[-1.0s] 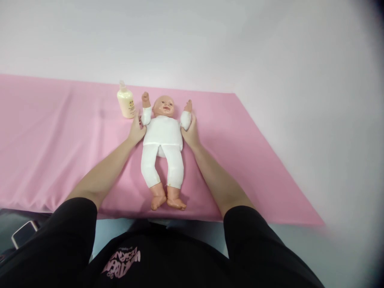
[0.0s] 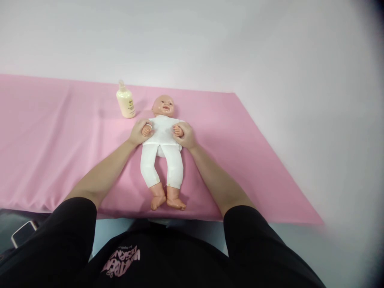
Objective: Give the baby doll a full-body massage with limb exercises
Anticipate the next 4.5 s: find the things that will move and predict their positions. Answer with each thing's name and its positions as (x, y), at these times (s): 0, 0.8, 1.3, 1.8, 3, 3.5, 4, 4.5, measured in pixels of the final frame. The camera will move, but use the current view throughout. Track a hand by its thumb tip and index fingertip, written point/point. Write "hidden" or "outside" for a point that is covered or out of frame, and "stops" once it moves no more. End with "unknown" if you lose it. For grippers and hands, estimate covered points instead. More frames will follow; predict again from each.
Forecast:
left hand: (155, 131)/(151, 125) (148, 123)/(142, 111) (147, 124)/(145, 116) (150, 124)/(140, 110) (149, 122)/(140, 108) (147, 124)/(143, 112) (147, 125)/(144, 115) (149, 125)/(141, 110)
right hand: (172, 134)/(173, 129) (184, 123)/(188, 113) (181, 124)/(185, 115) (179, 123)/(193, 109) (179, 122)/(186, 108) (183, 120)/(195, 106) (180, 124)/(188, 113) (180, 124)/(193, 108)

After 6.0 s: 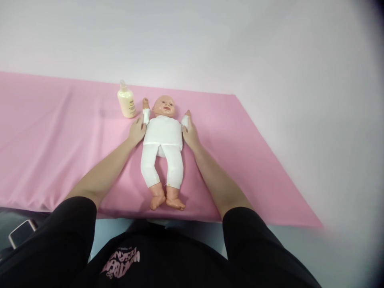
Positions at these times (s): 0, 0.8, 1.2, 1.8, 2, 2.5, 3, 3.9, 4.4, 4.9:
left hand: (147, 123)/(145, 113) (149, 125)/(140, 109) (152, 125)/(146, 112) (154, 131)/(152, 125) (152, 125)/(148, 114) (147, 121)/(141, 112) (150, 123)/(146, 112) (154, 128)/(149, 117) (155, 130)/(152, 124) (149, 121)/(139, 107)
right hand: (182, 124)/(187, 114) (180, 124)/(191, 112) (179, 125)/(194, 109) (173, 133)/(175, 128) (177, 128)/(183, 113) unknown

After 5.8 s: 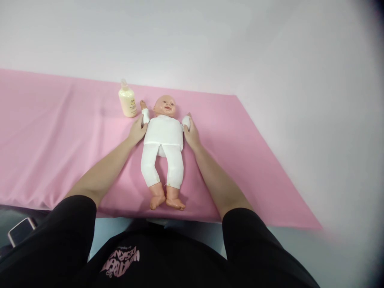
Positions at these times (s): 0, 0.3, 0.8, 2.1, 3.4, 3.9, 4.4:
left hand: (147, 124)/(145, 114) (151, 124)/(142, 108) (156, 132)/(153, 126) (154, 114)/(146, 100) (117, 118)/(121, 117) (126, 115)/(125, 116) (138, 117)/(135, 111)
right hand: (183, 123)/(188, 117) (182, 124)/(193, 112) (174, 133)/(174, 125) (181, 117)/(188, 105) unknown

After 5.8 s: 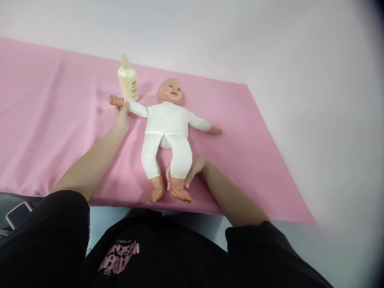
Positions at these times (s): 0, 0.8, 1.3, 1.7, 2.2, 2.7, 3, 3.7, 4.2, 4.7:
left hand: (125, 101)/(123, 101) (138, 102)/(127, 93) (157, 125)/(153, 114) (142, 105)/(130, 96) (120, 98)/(122, 99) (156, 124)/(155, 113) (158, 126)/(161, 118) (120, 99)/(134, 99) (141, 106)/(137, 95) (160, 126)/(163, 119)
right hand: (191, 189)/(169, 177) (200, 176)/(177, 172) (184, 137)/(176, 140) (197, 157)/(174, 153) (185, 189)/(166, 183) (205, 157)/(185, 159) (184, 135)/(176, 139) unknown

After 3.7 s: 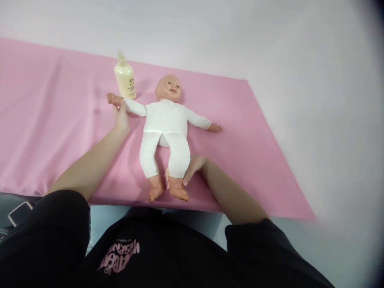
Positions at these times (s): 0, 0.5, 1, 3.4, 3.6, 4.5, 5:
left hand: (117, 98)/(132, 97) (138, 104)/(134, 93) (158, 125)/(161, 117) (155, 122)/(152, 109) (159, 126)/(157, 114) (153, 117)/(148, 106) (120, 101)/(120, 97)

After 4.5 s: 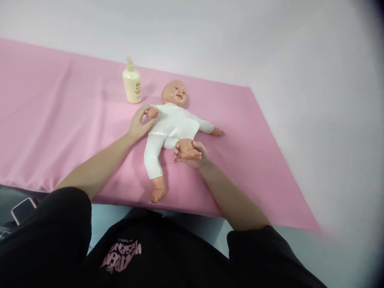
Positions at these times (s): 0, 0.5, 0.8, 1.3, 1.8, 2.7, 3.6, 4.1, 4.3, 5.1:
left hand: (158, 120)/(153, 109) (126, 104)/(126, 100) (128, 102)/(126, 99) (134, 100)/(129, 96) (161, 128)/(162, 118) (134, 100)/(128, 95) (128, 102)/(128, 100) (157, 121)/(154, 111) (163, 128)/(163, 119) (139, 103)/(139, 99)

